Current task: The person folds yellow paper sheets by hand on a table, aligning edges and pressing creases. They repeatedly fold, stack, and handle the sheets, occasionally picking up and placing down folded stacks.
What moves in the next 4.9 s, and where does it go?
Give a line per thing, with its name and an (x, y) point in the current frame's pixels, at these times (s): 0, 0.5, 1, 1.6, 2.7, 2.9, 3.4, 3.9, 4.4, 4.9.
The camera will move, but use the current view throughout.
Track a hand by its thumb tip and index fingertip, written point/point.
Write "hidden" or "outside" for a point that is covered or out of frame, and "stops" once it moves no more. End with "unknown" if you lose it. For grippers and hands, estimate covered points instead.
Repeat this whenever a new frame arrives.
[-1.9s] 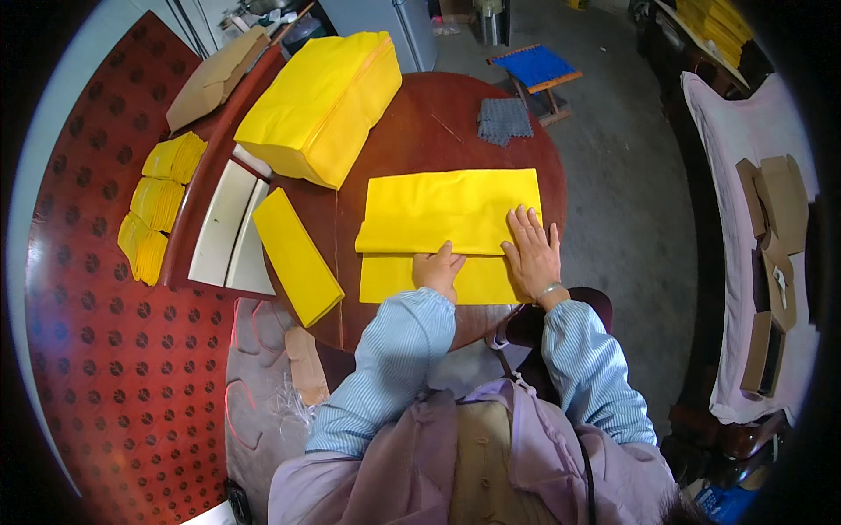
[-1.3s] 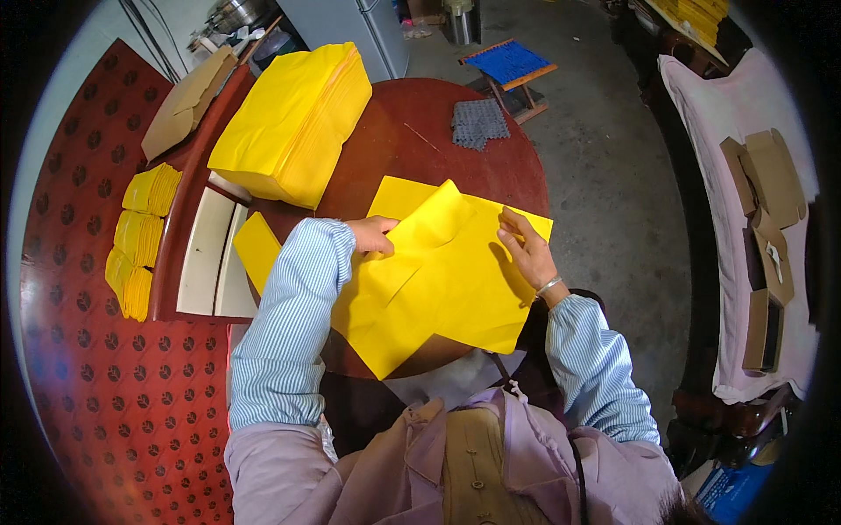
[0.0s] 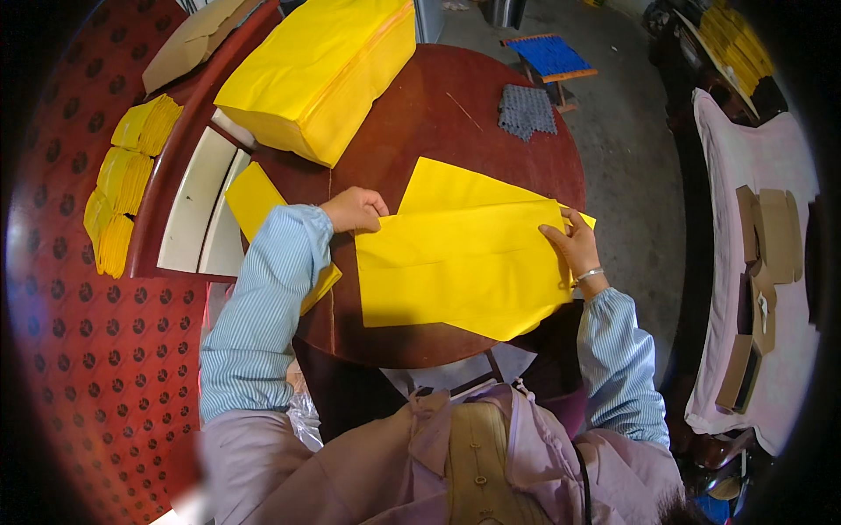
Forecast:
folded yellow paper sheet: (460, 262) (462, 269) (456, 266) (462, 245) (462, 237) (463, 254) (461, 234) stops
left hand: (379, 229)/(382, 222) (418, 270)/(433, 256) (410, 278)/(420, 266) (384, 298)/(375, 253) (381, 273)/(381, 265) (380, 282)/(380, 275) (378, 265)/(350, 247) (374, 261)/(345, 246) (372, 260)/(348, 244) (375, 249)/(360, 236)
right hand: (542, 225)/(551, 212) (562, 293)/(552, 260) (535, 294)/(528, 275) (559, 258)/(557, 247) (556, 264)/(555, 233) (546, 264)/(551, 252) (561, 242)/(563, 240) (559, 237)/(571, 225) (557, 233)/(567, 227) (555, 229)/(559, 223)

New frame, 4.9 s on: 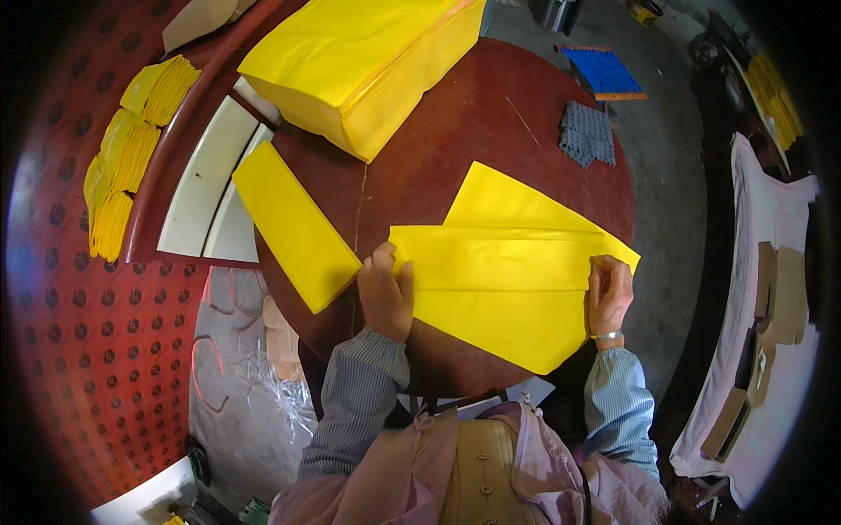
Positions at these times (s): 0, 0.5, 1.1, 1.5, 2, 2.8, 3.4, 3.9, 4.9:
folded yellow paper sheet: (497, 259) (498, 254) (497, 248) (497, 236) (489, 241) (488, 244) (489, 246) (488, 248) (489, 256)
left hand: (405, 261)/(392, 245) (424, 261)/(427, 240) (485, 255)/(443, 212) (471, 246)/(435, 205) (454, 266)/(451, 253) (446, 283)/(435, 272) (454, 284)/(445, 259) (453, 287)/(437, 270) (448, 283)/(446, 270)
right hand: (596, 266)/(601, 261) (591, 262)/(591, 253) (528, 272)/(525, 249) (567, 263)/(571, 225) (496, 264)/(494, 250) (500, 263)/(507, 258) (506, 259)/(513, 257) (530, 268)/(537, 263) (531, 279)/(533, 270)

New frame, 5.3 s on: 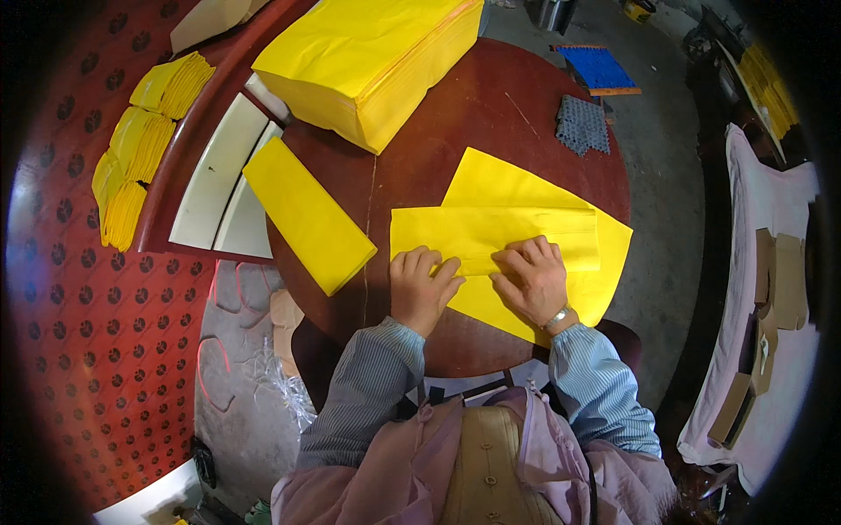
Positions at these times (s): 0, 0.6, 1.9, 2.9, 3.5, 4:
left hand: (457, 279)/(452, 263) (460, 288)/(447, 273) (460, 283)/(489, 268) (481, 252)/(465, 217) (492, 259)/(481, 216) (490, 252)/(470, 208)
right hand: (496, 275)/(501, 258) (531, 278)/(542, 267) (556, 274)/(558, 265) (574, 261)/(579, 257) (546, 262)/(551, 240) (521, 239)/(538, 202)

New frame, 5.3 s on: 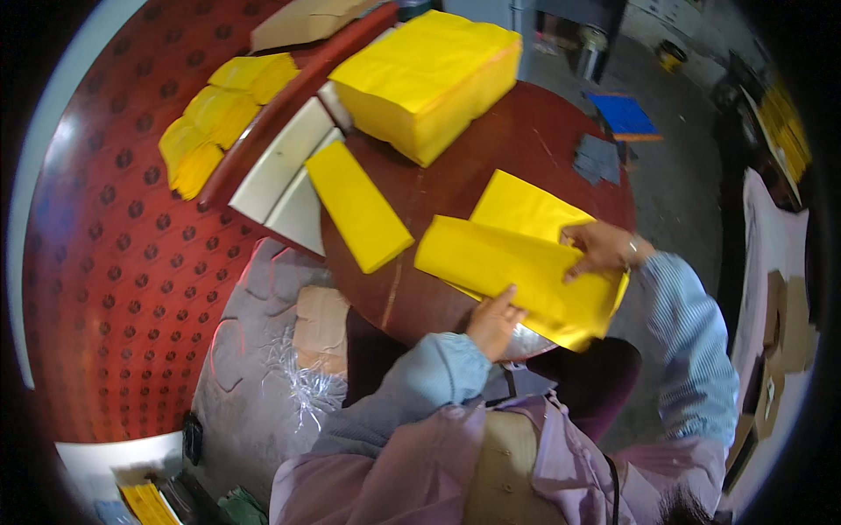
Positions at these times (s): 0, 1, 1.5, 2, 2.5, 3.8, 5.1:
folded yellow paper sheet: (515, 276) (375, 220) stops
flat yellow paper sheet: (528, 214) (528, 214) (528, 214) (528, 214) (528, 214) (528, 214) (542, 259)
left hand: (508, 299)/(516, 288) (362, 217)/(357, 211) (359, 214)/(352, 207) (372, 216)/(355, 186) (399, 227)/(387, 191) (391, 193)/(400, 186) (523, 324)/(537, 303)
right hand: (567, 282)/(567, 256) (399, 241)/(404, 230) (394, 246)/(402, 232) (393, 241)/(403, 224) (425, 262)/(427, 243) (474, 397)/(475, 390) (583, 332)/(609, 319)

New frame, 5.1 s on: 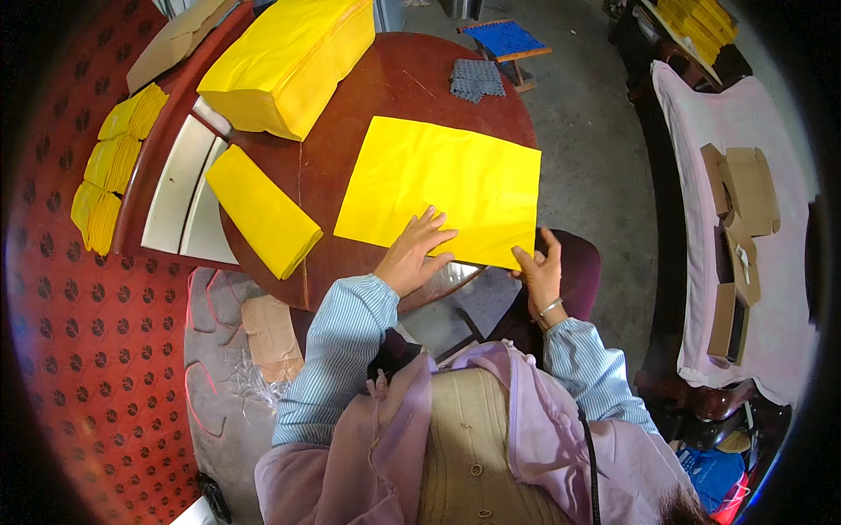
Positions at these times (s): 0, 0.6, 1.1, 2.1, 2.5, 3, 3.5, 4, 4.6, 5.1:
flat yellow paper sheet: (444, 188) (434, 175) (433, 177) (434, 163) (429, 168) (428, 165) (434, 143) stops
left hand: (447, 257)/(454, 233) (437, 233)/(431, 226) (439, 243)/(437, 234) (541, 299)/(574, 285) outside (270, 118)/(256, 90) (263, 101)/(251, 86) (256, 104)/(251, 89) (276, 94)/(260, 75) (267, 95)/(259, 75)
right hand: (514, 247)/(538, 227) (513, 199)/(501, 197) (514, 221)/(514, 222) (489, 232)/(491, 226) (480, 238)/(483, 229) (484, 251)/(483, 244) (445, 266)/(444, 260) stops

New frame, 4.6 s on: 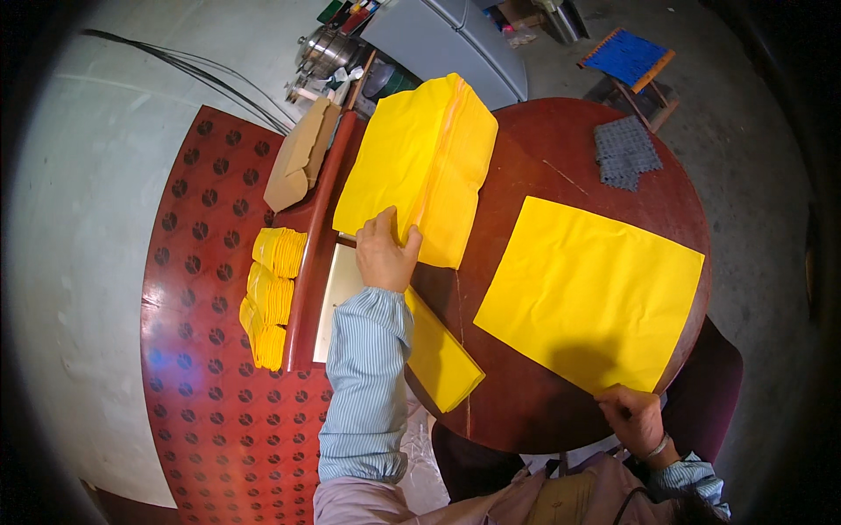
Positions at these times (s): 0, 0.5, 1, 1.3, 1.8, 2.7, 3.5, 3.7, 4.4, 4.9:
left hand: (411, 230)/(388, 211) (403, 232)/(387, 211) (379, 222)/(363, 206) (375, 225)/(367, 208) (384, 238)/(390, 231) (404, 248)/(397, 245) (387, 232)/(384, 231) (388, 232)/(386, 232) (391, 243)/(389, 233) (401, 250)/(380, 223)
right hand: (605, 408)/(603, 403) (604, 409)/(602, 402) (603, 405)/(603, 401) (603, 409)/(604, 404) (605, 405)/(604, 402) (610, 401)/(608, 397) (475, 327)/(464, 312) (427, 244)/(421, 239) (424, 241)/(417, 241) (419, 244)/(411, 239)

